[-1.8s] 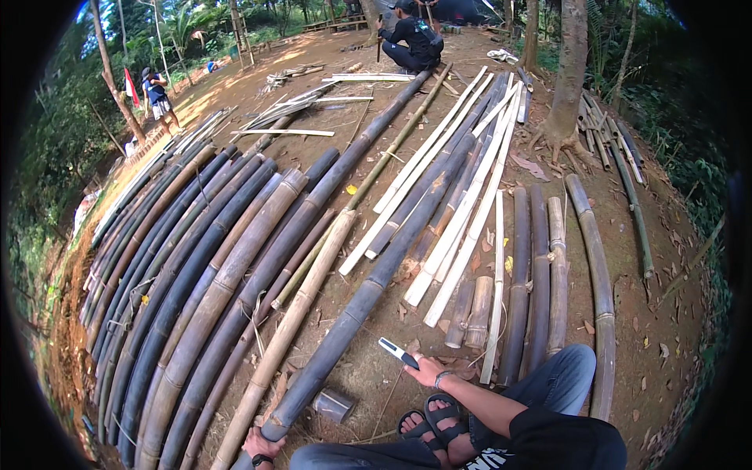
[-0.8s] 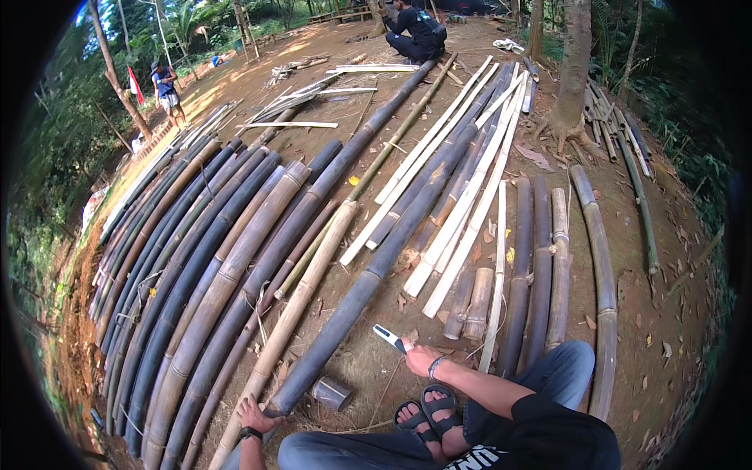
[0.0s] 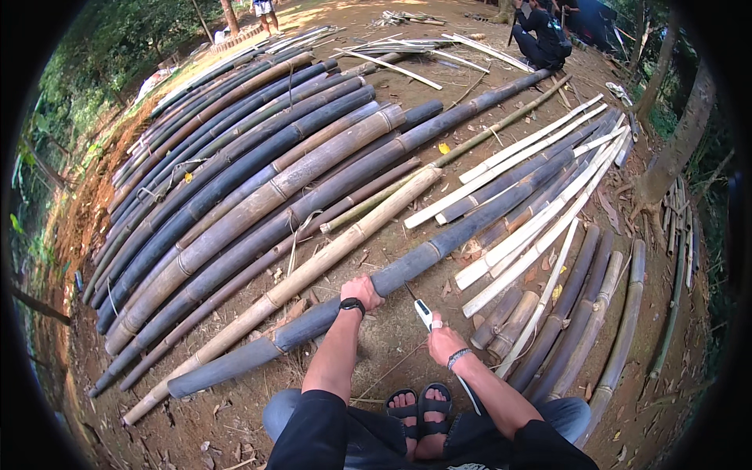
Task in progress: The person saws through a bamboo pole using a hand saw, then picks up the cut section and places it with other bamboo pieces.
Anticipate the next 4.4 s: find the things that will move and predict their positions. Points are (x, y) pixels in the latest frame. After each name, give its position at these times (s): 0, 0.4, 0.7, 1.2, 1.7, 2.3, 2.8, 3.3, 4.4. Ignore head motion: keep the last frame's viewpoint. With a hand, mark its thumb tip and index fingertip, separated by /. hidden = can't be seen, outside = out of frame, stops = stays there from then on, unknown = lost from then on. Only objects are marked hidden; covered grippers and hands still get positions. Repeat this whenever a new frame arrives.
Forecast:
white-handled hand saw: (424, 314) (439, 321) (440, 325) (434, 319) (432, 315) (433, 310) (435, 299) (442, 301) (454, 329)
left hand: (381, 300)/(365, 284) (389, 298)/(372, 282) (387, 299)/(371, 282) (387, 300)/(372, 284) (386, 296)/(373, 281) (390, 298)/(375, 283) (397, 299)/(383, 283) stops
right hand: (431, 335)/(439, 318) (446, 341)/(455, 326) (446, 342)/(454, 327) (440, 340)/(449, 325) (436, 334)/(445, 318) (437, 328)/(446, 312) (438, 318)/(447, 301) (450, 320)/(459, 301) (454, 345)/(466, 333)

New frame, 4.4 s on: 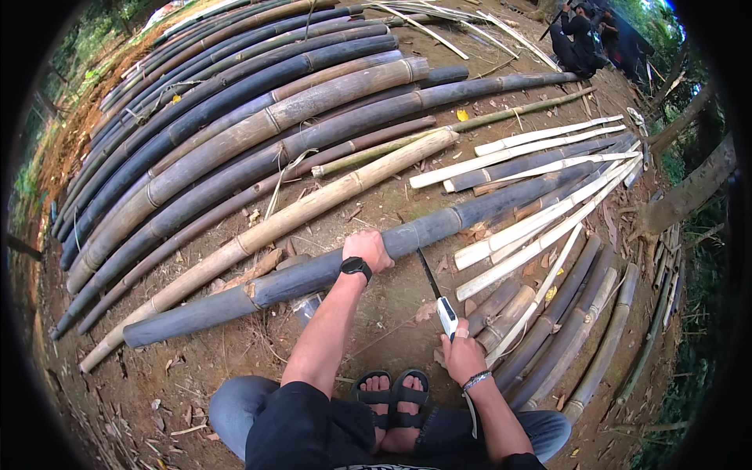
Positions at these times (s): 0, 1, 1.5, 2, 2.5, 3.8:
white-handled hand saw: (447, 315) (443, 280) (459, 285) (459, 307) (453, 311) (429, 298)
long dark bamboo pole with a stripped patch: (452, 220) (462, 229) (469, 222) (462, 225) (460, 226) (454, 229)
left hand: (390, 264)/(373, 247) (401, 268)/(388, 252) (397, 252)/(389, 237) (393, 257)/(386, 243) (386, 257)/(379, 242) (382, 261)/(371, 239)
right hand: (443, 332)/(459, 321) (447, 308)/(461, 295) (456, 314)/(471, 298) (456, 324)/(473, 305) (450, 323)/(465, 306) (438, 329)/(446, 317)

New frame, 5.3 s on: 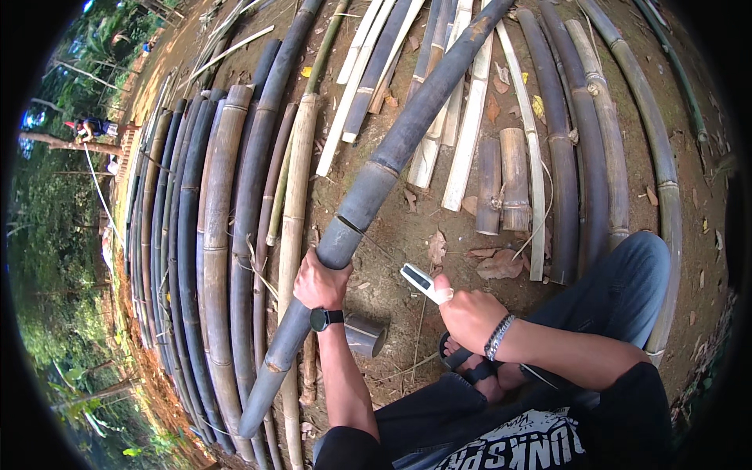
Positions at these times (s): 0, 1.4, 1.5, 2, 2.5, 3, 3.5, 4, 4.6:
white-handled hand saw: (421, 281) (426, 278) (385, 243) (395, 249) (398, 261) (394, 285) (375, 287) (403, 276) (388, 287)
long dark bamboo pole with a stripped patch: (382, 174) (383, 168) (383, 162) (420, 107) (416, 222) stops
cut dark bamboo section: hidden hidden hidden (322, 332) (317, 333) (289, 337) (244, 313) (192, 419) (194, 460)
left hand: (345, 262)/(315, 253) (358, 260)/(326, 255) (359, 260)/(327, 254) (362, 264)/(329, 253) (346, 263)/(317, 256) (316, 266)/(284, 259) (266, 300)/(228, 292) (173, 397)/(158, 386) (156, 439)/(145, 431)
right hand: (438, 295)/(437, 275) (438, 287)/(435, 263) (427, 274)/(425, 249) (430, 272)/(427, 255) (433, 279)/(430, 258) (418, 297)/(423, 272) (405, 301)/(413, 269) (422, 282)/(427, 261) (409, 284)/(407, 263)

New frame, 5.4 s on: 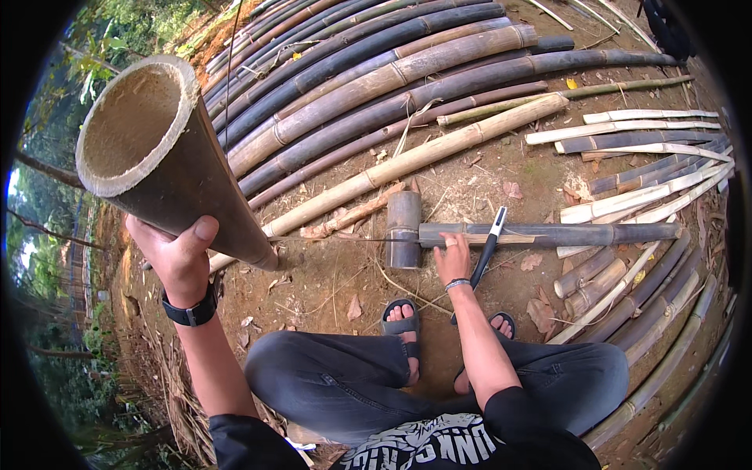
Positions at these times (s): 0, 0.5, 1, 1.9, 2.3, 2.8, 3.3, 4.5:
long dark bamboo pole with a stripped patch: (552, 235) (552, 235) (552, 235) (552, 235) (552, 235) (572, 236) (569, 236) (591, 230)
cut dark bamboo section: (194, 182) (224, 146) (266, 122) (364, 182) (382, 178) (318, 226) (331, 218) (343, 197)
left hand: (210, 218)/(180, 159) (236, 173)/(206, 133) (287, 132)/(257, 88) (326, 242)/(302, 194) (334, 229)/(321, 205) (312, 262)/(291, 249) (321, 272)/(297, 248) (340, 258)/(322, 231)
right hand: (442, 248)/(447, 234) (423, 244)/(422, 239) (420, 241)/(424, 224) (498, 92)/(511, 96) (503, 107)/(508, 117) (532, 245)/(546, 225) (546, 250)/(549, 221) (567, 234)/(565, 218)

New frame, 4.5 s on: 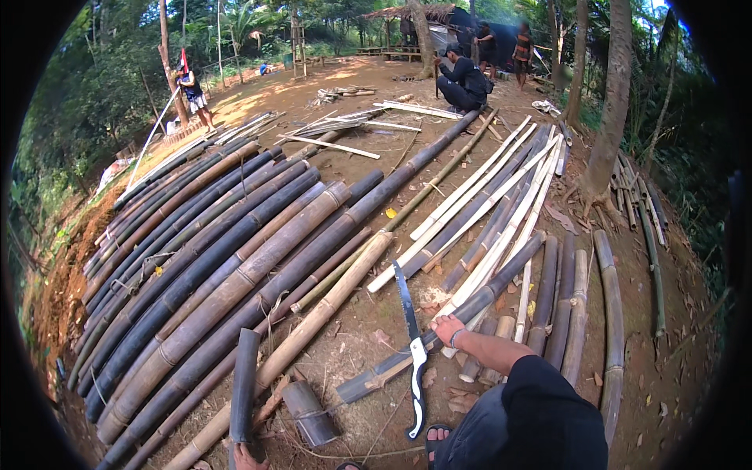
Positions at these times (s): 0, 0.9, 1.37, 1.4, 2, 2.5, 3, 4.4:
white-handled hand saw: (418, 351) (422, 361) (414, 363) (414, 363) (414, 363) (414, 363) (414, 363) (428, 376)
long dark bamboo pole with a stripped patch: (461, 317) (444, 327) (444, 327) (444, 327) (443, 330) stops
cut dark bamboo section: (242, 405) (236, 435) stops
left hand: (268, 457)/(240, 439) (277, 417)/(268, 400) (321, 410)/(313, 398) (324, 409)/(315, 398) (351, 404)/(345, 402) (347, 402)/(344, 402) (344, 400)/(340, 398) (340, 396)/(340, 392)
right hand: (443, 335)/(434, 325) (419, 387)/(433, 376) (435, 388)/(452, 379) (434, 388)/(451, 379) (393, 396)/(387, 372) (378, 390)/(361, 373) (375, 390)/(370, 370) (433, 405)/(439, 400)

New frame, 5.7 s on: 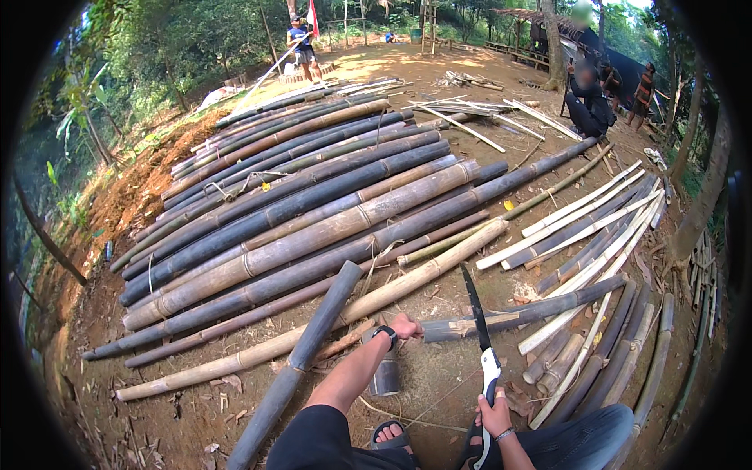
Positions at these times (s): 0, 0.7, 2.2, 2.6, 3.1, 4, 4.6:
white-handled hand saw: (490, 367) (491, 363) (525, 361) (506, 370) stops
long dark bamboo pole with a stripped patch: (529, 313) (517, 318) (512, 327) (509, 325) (506, 327) (502, 330) (501, 320)
short thick bamboo stub: (383, 370) (383, 370) (383, 370) (383, 370) (383, 370) (381, 364) (405, 358)
left hand: (422, 329)/(420, 333) (395, 330)/(391, 332) (375, 343)/(371, 342) (374, 343)/(370, 340) (374, 343)/(369, 341) (397, 393)/(362, 377) (419, 388)/(387, 375)
right hand: (479, 397)/(487, 395) (478, 396)/(489, 391) (502, 364)/(509, 373) (484, 386)/(497, 389) (487, 360)/(492, 369) (484, 327)/(500, 337) (485, 318)/(503, 328)

